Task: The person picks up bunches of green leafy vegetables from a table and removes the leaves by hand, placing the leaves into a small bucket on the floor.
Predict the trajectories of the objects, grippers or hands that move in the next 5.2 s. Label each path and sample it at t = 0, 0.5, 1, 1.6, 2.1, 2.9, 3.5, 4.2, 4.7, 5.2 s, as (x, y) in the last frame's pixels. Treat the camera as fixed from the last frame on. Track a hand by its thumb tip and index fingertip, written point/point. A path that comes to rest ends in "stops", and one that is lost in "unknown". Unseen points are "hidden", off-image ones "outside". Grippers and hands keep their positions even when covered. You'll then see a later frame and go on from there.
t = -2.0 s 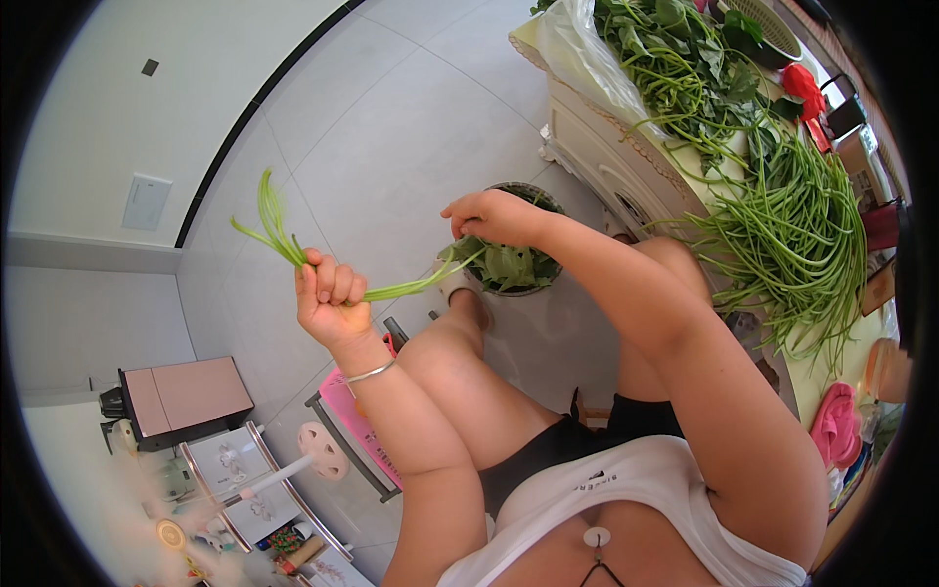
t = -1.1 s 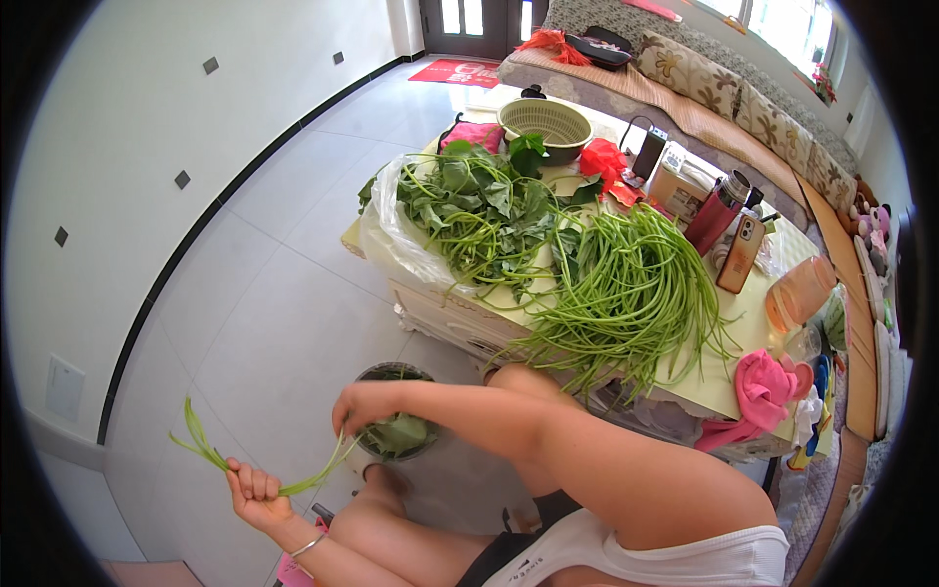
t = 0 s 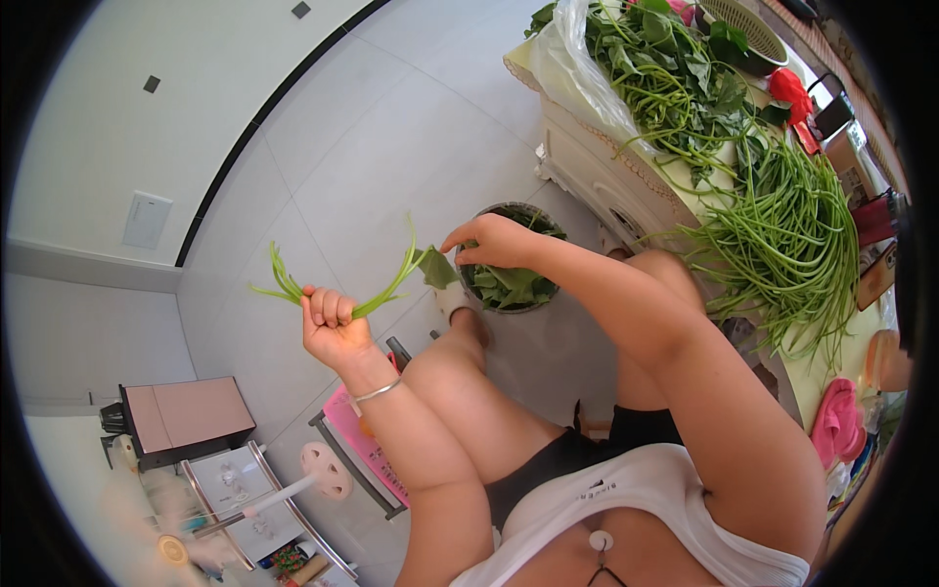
bunch of green stems: (332, 308) (328, 313) (321, 321) (434, 226) (554, 174) (840, 217) hidden hidden hidden hidden
left hand: (300, 298)/(303, 294) (301, 301)/(301, 297) (299, 302)/(305, 295) (441, 227)/(440, 227) (508, 238)/(488, 203) (497, 236)/(496, 231) (519, 235)/(515, 230) (525, 246)/(512, 237) (529, 250)/(514, 239) (534, 252)/(519, 239)
right hand: (463, 258)/(443, 242) (463, 228)/(459, 221) (515, 167)/(509, 175) (432, 231)/(426, 227) (543, 144)/(527, 160) (838, 200)/(841, 200) (724, 118)/(714, 112) (689, 51)/(679, 35) (630, 28)/(598, 9) (686, 98)/(670, 89)

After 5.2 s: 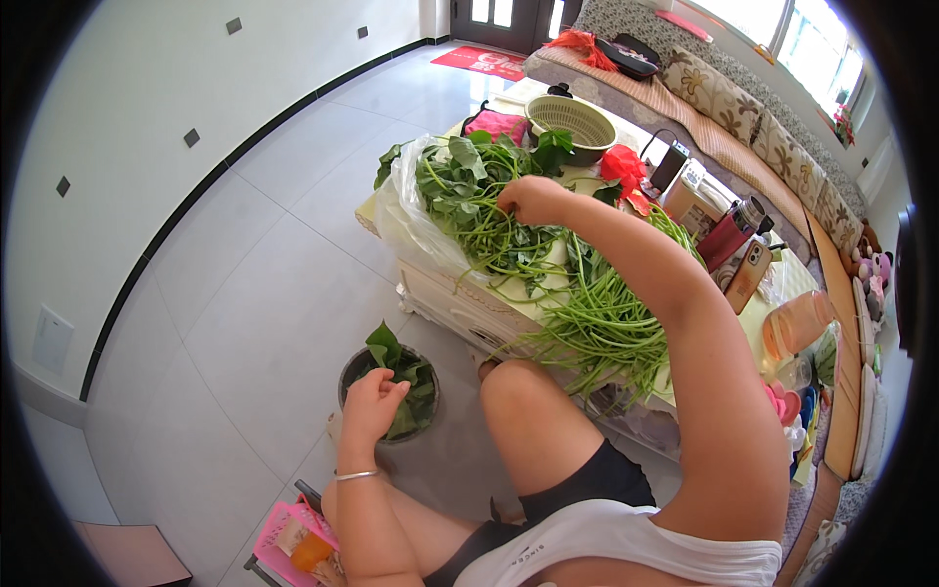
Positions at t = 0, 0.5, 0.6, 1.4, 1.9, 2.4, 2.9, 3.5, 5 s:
large bunch of leafy greens: (484, 205) (479, 197) (477, 186) (503, 201) (517, 181) (512, 202) (517, 204) (547, 118) (517, 78)
right hand: (519, 216)/(504, 211) (513, 197)/(504, 186) (513, 174)/(506, 163) (529, 172)/(517, 161) (544, 146)/(540, 146) (538, 187)/(532, 178) (525, 188)/(527, 182) (557, 51)/(559, 58) outside

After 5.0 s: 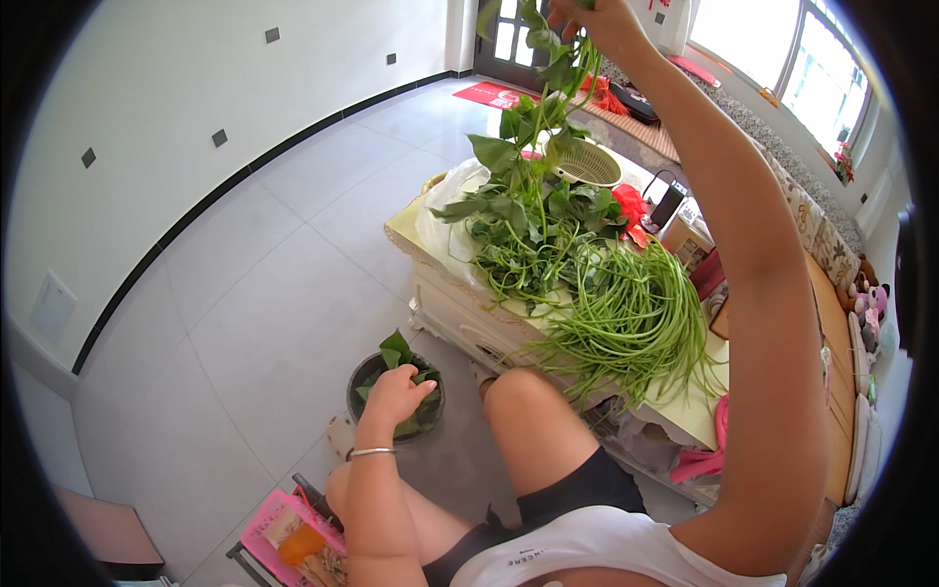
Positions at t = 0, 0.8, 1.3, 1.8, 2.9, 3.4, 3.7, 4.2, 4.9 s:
large bunch of leafy greens: (540, 117) (548, 83) (526, 98) (577, 130) (560, 90) (581, 165) (538, 221) (529, 235) (529, 235)
left hand: (433, 385)/(414, 374) (434, 382)/(416, 371) (434, 378)/(415, 371) (440, 379)/(419, 370) (449, 367)/(424, 352) (446, 368)/(417, 345) (442, 370)/(415, 351) (440, 373)/(418, 357) (441, 369)/(424, 356)
right hand: (556, 1)/(558, 8) outside (546, 6)/outside (593, 42)/(568, 38) outside (568, 56)/(553, 45) (530, 175)/(513, 169) (541, 179)/(530, 173) (572, 53)/(554, 60)

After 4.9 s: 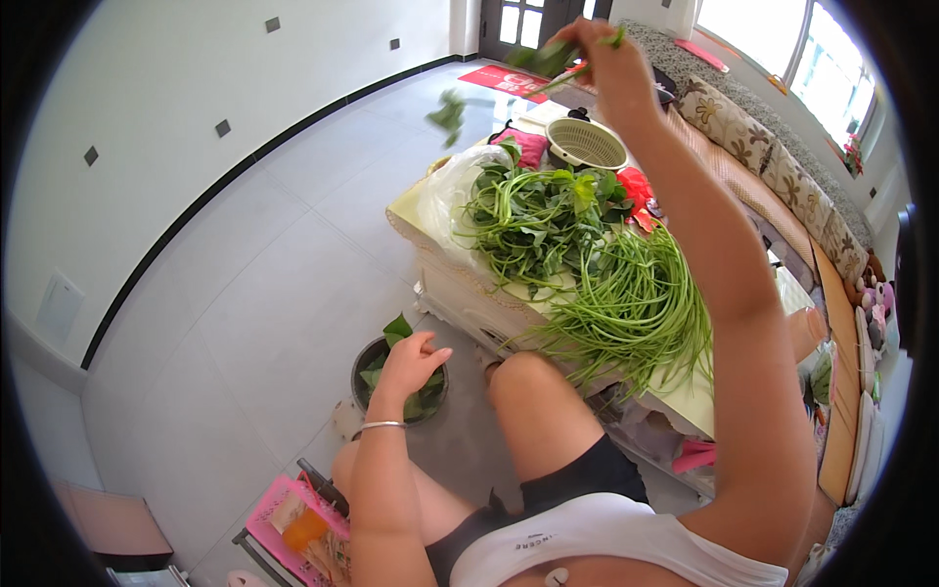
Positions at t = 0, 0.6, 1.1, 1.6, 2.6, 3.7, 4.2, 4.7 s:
single leafy stem: (543, 81) (406, 326) (376, 345) (354, 373) (337, 351) (345, 371) (348, 373) (353, 377)
small bunch of leafy stems: hidden hidden hidden hidden hidden (513, 176) (556, 123) (593, 69)
left hand: (443, 353)/(426, 341) (401, 343)/(393, 335) (373, 346)/(370, 343) (318, 348)/(323, 350) (289, 360)/(291, 353) (296, 337)/(303, 335) (302, 335)/(309, 333) (320, 331)/(326, 330)
right hand: (572, 34)/(554, 41) (408, 301)/(400, 314) (375, 338)/(362, 341) (387, 342)/(388, 338) (375, 336)/(375, 346) (526, 181)/(516, 176) (567, 111)/(569, 107) (594, 47)/(596, 46)

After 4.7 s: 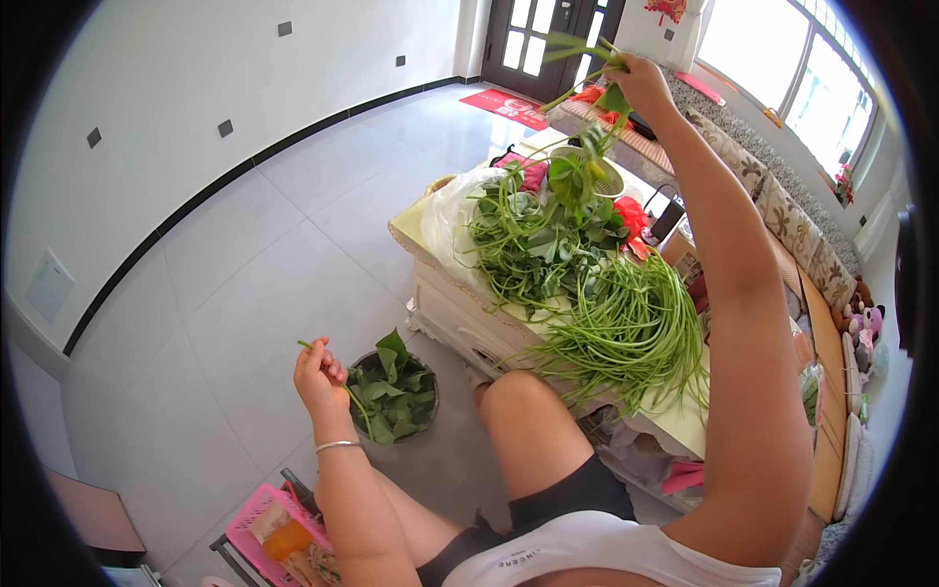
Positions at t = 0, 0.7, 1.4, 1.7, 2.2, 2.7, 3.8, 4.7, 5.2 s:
single leafy stem: (346, 389) (421, 359) (418, 372) (417, 377) (375, 381) (345, 392) hidden hidden hidden
small bunch of leafy stems: (599, 100) (476, 256) (436, 343) (414, 329) (370, 332) (323, 360) (361, 345) (318, 389) (292, 406)
left hand: (316, 341)/(321, 340) (446, 344)/(450, 322) (424, 328)/(432, 319) (364, 322)/(373, 325) (297, 336)/(307, 339) (284, 343)/(297, 344) (378, 346)/(374, 343) (288, 357)/(298, 361) (217, 394)/(224, 394)
right hand: (602, 78)/(603, 77) (472, 270)/(477, 263) (455, 353)/(448, 336) (507, 346)/(482, 297) (560, 276)/(530, 249) (522, 281)/(507, 256) (370, 350)/(369, 338) (426, 286)/(423, 286) (413, 354)/(414, 350)

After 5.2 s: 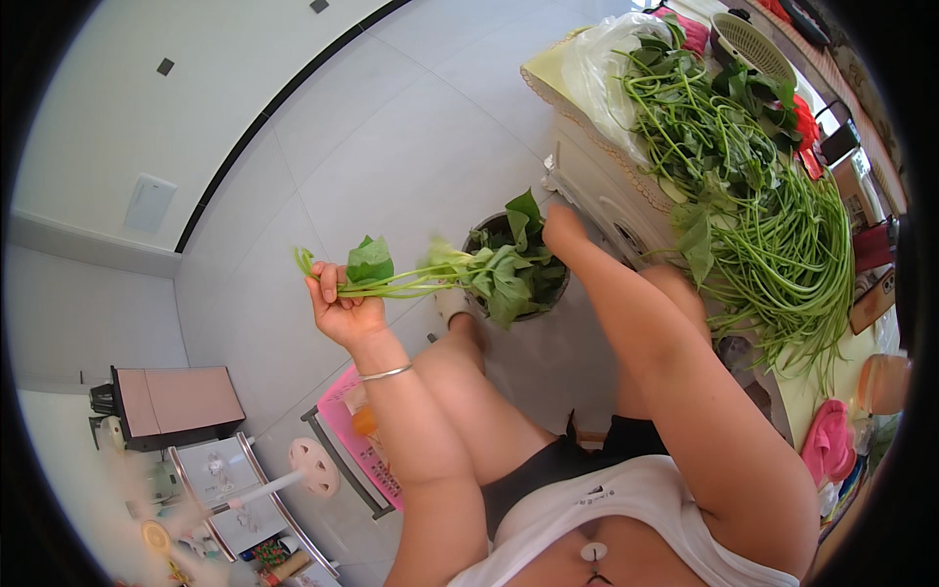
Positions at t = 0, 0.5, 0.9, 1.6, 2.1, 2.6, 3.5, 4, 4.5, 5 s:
small bunch of leafy stems: (393, 282) (376, 278) (419, 251) (449, 245) (409, 279) (381, 298) (363, 300) (353, 297) (362, 289) (343, 302)
left hand: (306, 274)/(313, 273) (323, 263)/(335, 258) (413, 230)/(424, 227) (456, 226)/(461, 226) (385, 247)/(395, 249) (339, 262)/(345, 261) (314, 281)/(318, 278) (305, 287)/(310, 286) (310, 280)/(316, 276) (292, 300)/(296, 296)
right hand: (547, 220)/(549, 216) (521, 251)/(519, 250) (474, 257)/(461, 242) (477, 247)/(485, 242) (512, 207)/(514, 206) (466, 290)/(448, 289) (497, 211)/(489, 220) (495, 248)/(488, 258) (474, 262)/(461, 255) (484, 234)/(479, 231)

